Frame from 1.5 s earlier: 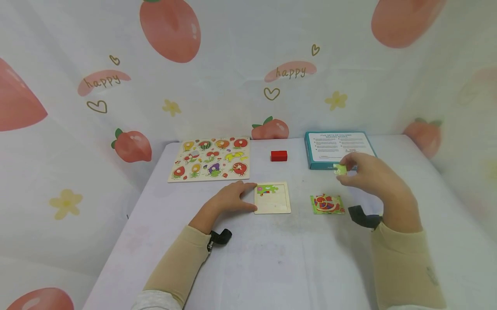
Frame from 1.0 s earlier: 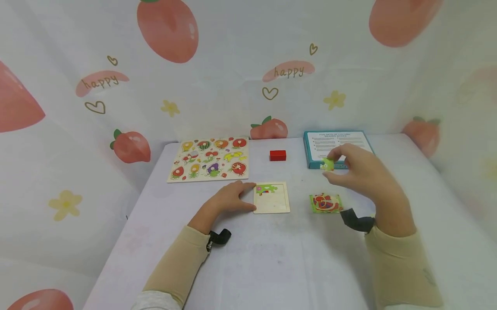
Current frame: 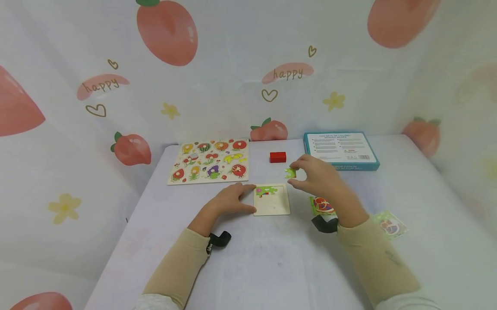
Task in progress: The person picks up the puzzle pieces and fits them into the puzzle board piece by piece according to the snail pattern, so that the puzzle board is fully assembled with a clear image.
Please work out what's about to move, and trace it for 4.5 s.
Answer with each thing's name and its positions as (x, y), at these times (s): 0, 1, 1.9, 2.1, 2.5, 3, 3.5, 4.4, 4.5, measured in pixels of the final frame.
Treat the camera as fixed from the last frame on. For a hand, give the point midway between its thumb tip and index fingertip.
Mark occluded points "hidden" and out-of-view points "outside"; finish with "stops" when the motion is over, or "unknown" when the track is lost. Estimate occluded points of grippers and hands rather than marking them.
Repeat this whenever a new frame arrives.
green corner puzzle piece with white spots: (291, 173) (280, 189) stops
right hand: (288, 178) (276, 194) (280, 190) (285, 184) (291, 177) (305, 173) (316, 184) (317, 203) (316, 204)

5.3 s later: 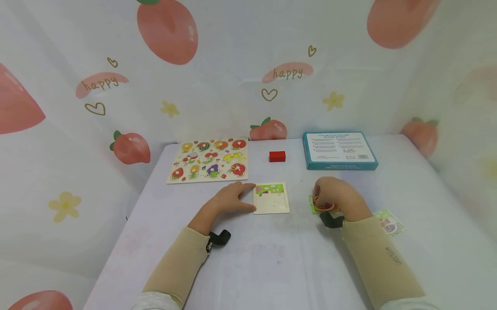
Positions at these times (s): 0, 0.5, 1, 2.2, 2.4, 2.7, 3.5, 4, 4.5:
green and red edge puzzle piece: (315, 200) (320, 188) (324, 175) (275, 186) (270, 188) (264, 191) (262, 197) stops
right hand: (316, 205) (320, 194) (325, 181) (276, 189) (270, 192) (263, 196) (261, 200) stops

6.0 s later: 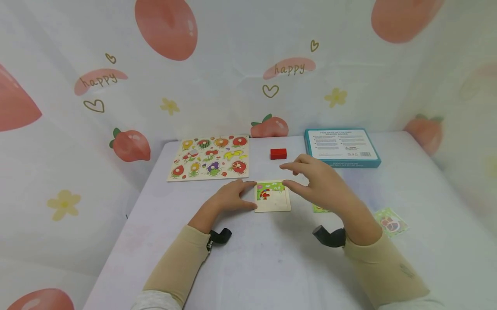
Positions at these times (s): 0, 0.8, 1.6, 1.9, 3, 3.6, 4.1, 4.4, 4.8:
red, yellow and purple center puzzle piece: (328, 198) (328, 198) (328, 198) (328, 198) (324, 195) (327, 184) (324, 172) (319, 171) (313, 172)
right hand: (281, 178) (321, 163) (333, 186) (328, 196) (324, 197) (326, 180) (324, 167) (316, 165) (308, 165)

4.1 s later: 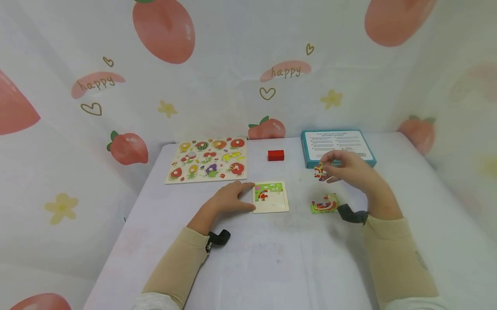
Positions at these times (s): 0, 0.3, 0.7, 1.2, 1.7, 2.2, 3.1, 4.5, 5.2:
red, yellow and purple center puzzle piece: (321, 172) (316, 172) (310, 172) (299, 171) (282, 178) (273, 188) (270, 194) stops
right hand: (321, 167) (313, 166) (306, 166) (297, 167) (280, 177) (269, 188) (268, 197) (266, 194) (288, 173)

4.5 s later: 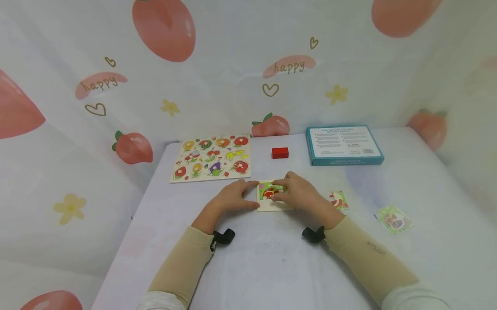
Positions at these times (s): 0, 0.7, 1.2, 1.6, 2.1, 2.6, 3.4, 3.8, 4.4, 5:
pale green edge puzzle piece with red tab: (338, 195) (338, 195) (338, 195) (338, 195) (339, 194) (337, 195) (338, 175) (323, 171) (293, 180) (284, 192)
right hand: (271, 193) (292, 171) (319, 174) (335, 192) (337, 200) (338, 200) (339, 178) (324, 175) (294, 182) (281, 194)

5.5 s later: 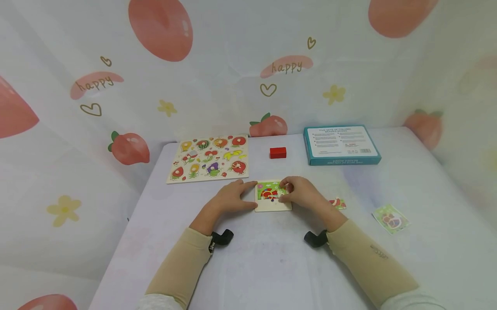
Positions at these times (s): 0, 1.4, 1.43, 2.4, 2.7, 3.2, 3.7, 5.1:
right hand: (277, 195) (283, 187) (284, 187) (314, 199) (317, 206) stops

